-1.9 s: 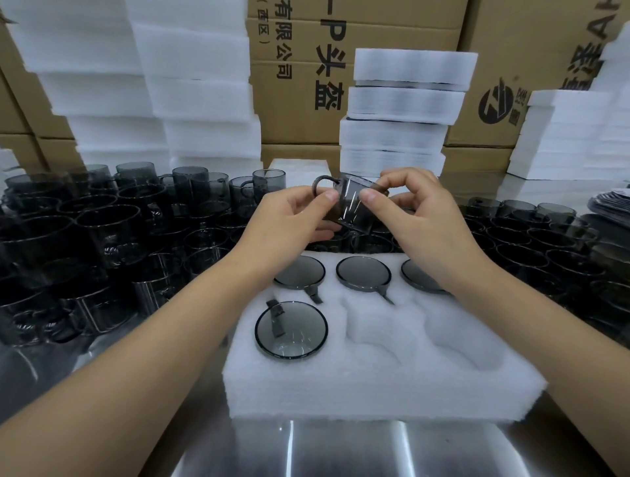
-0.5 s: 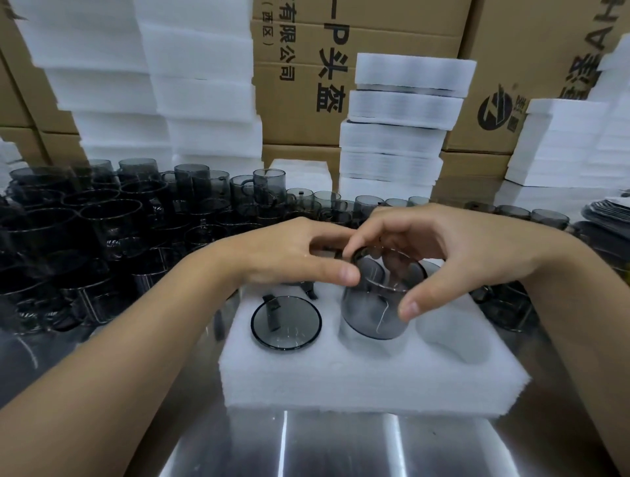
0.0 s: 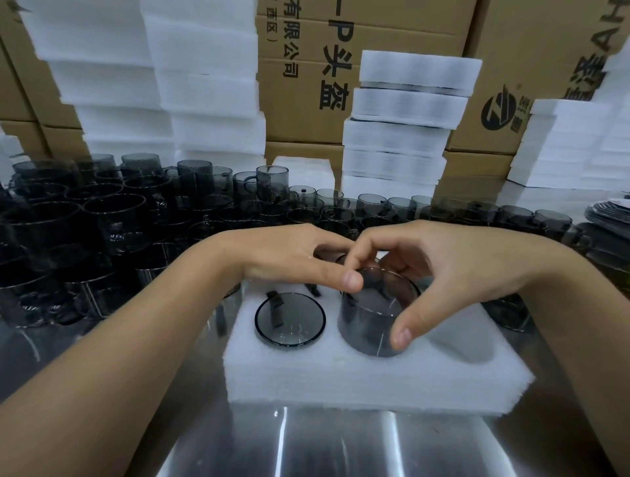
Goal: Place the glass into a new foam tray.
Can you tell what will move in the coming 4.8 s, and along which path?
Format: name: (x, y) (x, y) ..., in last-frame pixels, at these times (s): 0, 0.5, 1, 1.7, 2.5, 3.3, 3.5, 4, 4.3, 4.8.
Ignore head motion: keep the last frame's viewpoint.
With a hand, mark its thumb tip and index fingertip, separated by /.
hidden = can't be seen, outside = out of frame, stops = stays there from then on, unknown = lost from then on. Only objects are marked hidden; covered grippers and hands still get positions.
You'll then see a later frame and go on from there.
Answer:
smoked glass mug: (376, 311) (377, 316) (376, 328) stops
smoked glass mug: (247, 189) (247, 189) (247, 189) (247, 189) (246, 190) (363, 193) (364, 198) (360, 200) (368, 204) (371, 205)
left hand: (385, 303)/(384, 290) (349, 318)/(375, 250) (355, 341)/(396, 264) (357, 329)/(396, 257) (249, 199)/(246, 173) (346, 216)/(356, 203) (347, 222)/(361, 202) (374, 248)/(346, 153) (371, 260)/(348, 161) (360, 247)/(360, 169)
right hand: (393, 353)/(343, 288) (378, 281)/(355, 248) (372, 318)/(344, 251) (370, 315)/(341, 247) (373, 314)/(340, 246) (377, 169)/(366, 187) (370, 183)/(361, 196) (364, 188)/(367, 195) (376, 218)/(368, 188) (384, 219)/(369, 189)

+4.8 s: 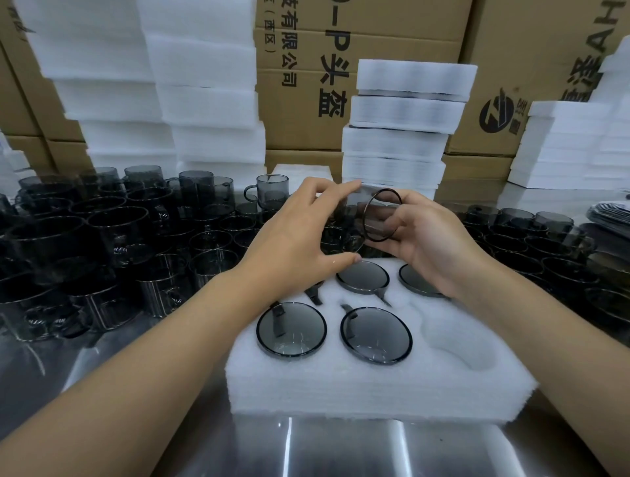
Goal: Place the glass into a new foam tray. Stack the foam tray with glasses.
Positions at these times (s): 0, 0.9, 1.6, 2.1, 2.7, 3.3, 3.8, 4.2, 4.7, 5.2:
smoked glass mug: (376, 335) (376, 335) (376, 335) (376, 335) (376, 335) (376, 335) (376, 335) (376, 335) (436, 11) outside
smoked glass mug: (370, 212) (355, 213) (410, 257) (474, 323) (459, 327) (462, 354) (459, 355) (459, 355) hidden hidden
white foam tray: (376, 348) (376, 348) (376, 348) (376, 348) (376, 348) (376, 348) (376, 348) (374, 350) outside (419, 8)
left hand: (360, 254)/(358, 177) (318, 201)/(318, 222) (358, 215)/(354, 163) (357, 218)/(359, 176) (360, 220)/(361, 180) (350, 229)/(352, 238) (350, 235)/(348, 240) (272, 466)/(340, 359) (357, 50)/(393, 4) (367, 4)/outside
right hand: (384, 226)/(368, 196) (365, 195)/(360, 189) (407, 256)/(361, 224) (534, 373)/(427, 312) (509, 395)/(430, 320) (360, 293)/(337, 248) (365, 282)/(343, 252) (411, 418)/(371, 344) (476, 49)/outside (451, 19)/outside

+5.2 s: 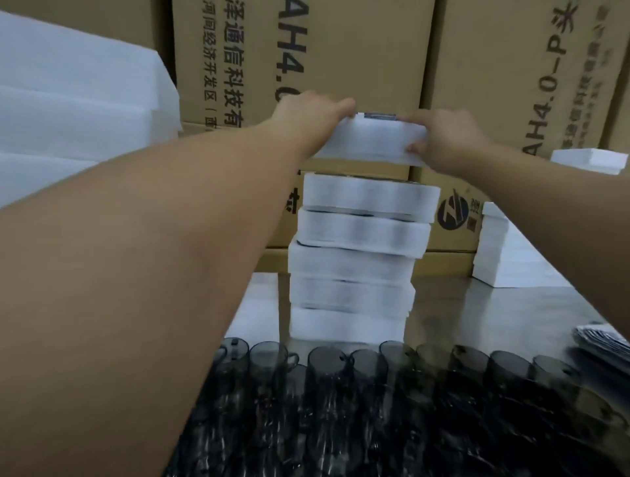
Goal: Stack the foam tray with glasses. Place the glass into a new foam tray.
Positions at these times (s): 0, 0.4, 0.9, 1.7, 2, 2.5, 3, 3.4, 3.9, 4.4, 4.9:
white foam tray: (371, 139) (375, 163) (416, 189) stops
white foam tray: (256, 307) (256, 307) (250, 306) (244, 182) (289, 263) hidden hidden hidden hidden hidden hidden
left hand: (310, 120)/(347, 99) (308, 171)/(340, 127) (221, 297)/(236, 298) (220, 268)/(239, 244) (138, 352)/(192, 336) unknown
right hand: (406, 142)/(401, 110) (427, 173)/(413, 130) (272, 313)/(258, 292) (226, 264)/(236, 247) (295, 417)/(227, 308) unknown

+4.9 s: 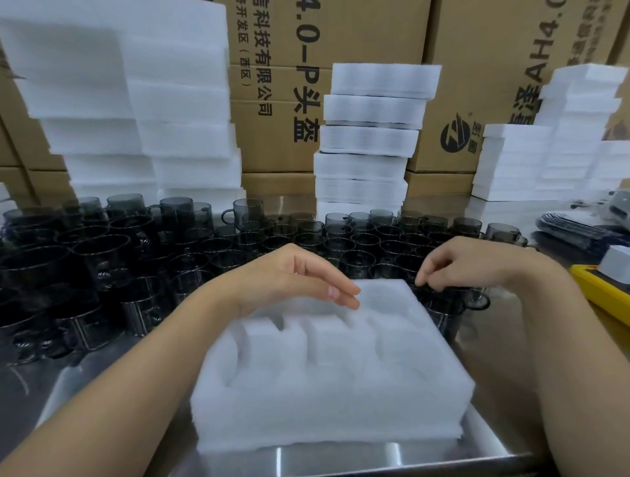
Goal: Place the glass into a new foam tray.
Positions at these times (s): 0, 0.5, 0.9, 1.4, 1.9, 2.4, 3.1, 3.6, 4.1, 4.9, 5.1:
white foam tray: (332, 364) (332, 364) (332, 364) (332, 364) (332, 364) (332, 364) (335, 349) (339, 355) stops
smoked glass mug: (449, 289) (462, 274) (339, 218) (313, 210) (318, 207) (303, 196) (301, 197) (310, 212) (309, 217) (282, 270) (277, 273)
left hand: (336, 296)/(360, 292) (332, 281)/(358, 276) (312, 218)/(328, 209) (297, 209)/(308, 210) (301, 204)/(301, 196) (286, 196)/(296, 196) (281, 185)/(307, 201) (293, 195)/(311, 204) (305, 220)/(300, 202) (287, 243)/(293, 256) (281, 241)/(266, 261)
right hand: (425, 283)/(415, 288) (433, 274)/(443, 266) (343, 197)/(360, 203) (323, 211)/(338, 231) (321, 207)/(342, 223) (316, 215)/(337, 223) (323, 278)/(313, 275) (342, 233)/(324, 207) (330, 248)/(310, 186) (318, 213)/(304, 220) (325, 212)/(311, 218)

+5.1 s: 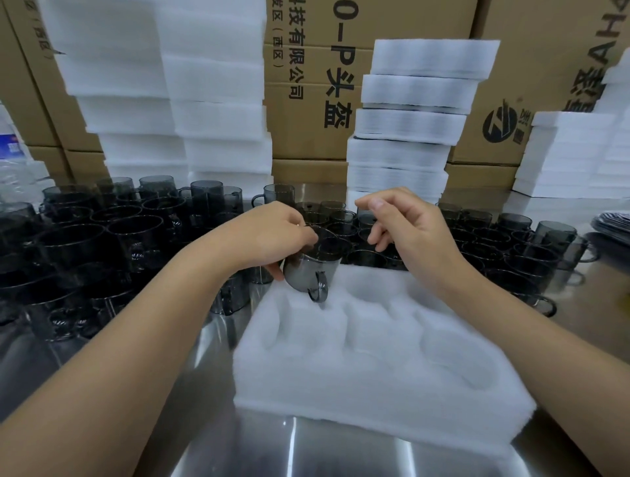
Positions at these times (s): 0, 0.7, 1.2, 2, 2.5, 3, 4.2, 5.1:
smoked glass mug: (313, 264) (311, 274) (317, 298) (315, 287) (315, 280) stops
smoked glass mug: hidden hidden (373, 245) (372, 245) (368, 230) (337, 217) (347, 226) (375, 244)
left hand: (318, 230)/(301, 251) (304, 239)/(311, 248) (368, 243)/(362, 229) (389, 286)/(367, 242) (344, 197)/(321, 171) (314, 190)/(329, 208) (344, 257)/(340, 191) (369, 213)/(366, 240)
right hand: (371, 200)/(354, 206) (373, 200)/(354, 212) (403, 188)/(379, 198) (377, 270)/(368, 275) (383, 219)/(379, 228) (353, 226)/(352, 225) (351, 249)/(354, 184) (390, 248)/(358, 212)

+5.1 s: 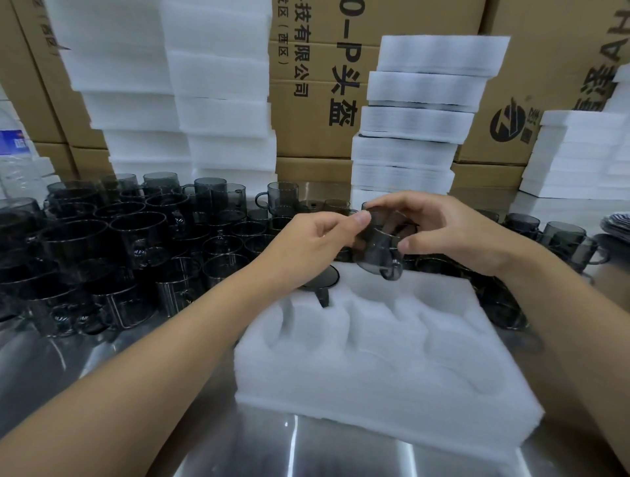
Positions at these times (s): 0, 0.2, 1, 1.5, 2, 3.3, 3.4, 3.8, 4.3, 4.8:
white foam tray: (384, 359) (384, 359) (384, 359) (384, 359) (384, 359) (394, 347) (397, 343) (395, 334) stops
smoked glass mug: (321, 279) (321, 279) (321, 279) (321, 279) (321, 279) (339, 274) (341, 274) (342, 268) stops
smoked glass mug: (381, 243) (383, 265) (377, 279) (377, 277) (377, 285) (380, 281) (381, 279) (381, 273) (387, 276) (387, 276)
smoked glass mug: hidden hidden hidden hidden hidden (433, 212) (419, 203) (384, 208) (380, 213) (379, 234)
left hand: (375, 212)/(371, 238) (372, 222)/(373, 250) (386, 255)/(379, 255) (375, 270)/(371, 244) (362, 292)/(373, 252) (385, 313)/(387, 261) (388, 309)/(386, 260) (388, 301)/(381, 247) (380, 259)/(355, 187) (390, 271)/(371, 203)
right hand: (396, 247)/(363, 211) (401, 266)/(356, 237) (394, 288)/(344, 251) (377, 254)/(374, 263) (383, 287)/(372, 271) (437, 181)/(442, 204) (428, 171)/(429, 193) (397, 180)/(397, 200) (404, 189)/(397, 201) (381, 195)/(387, 209)

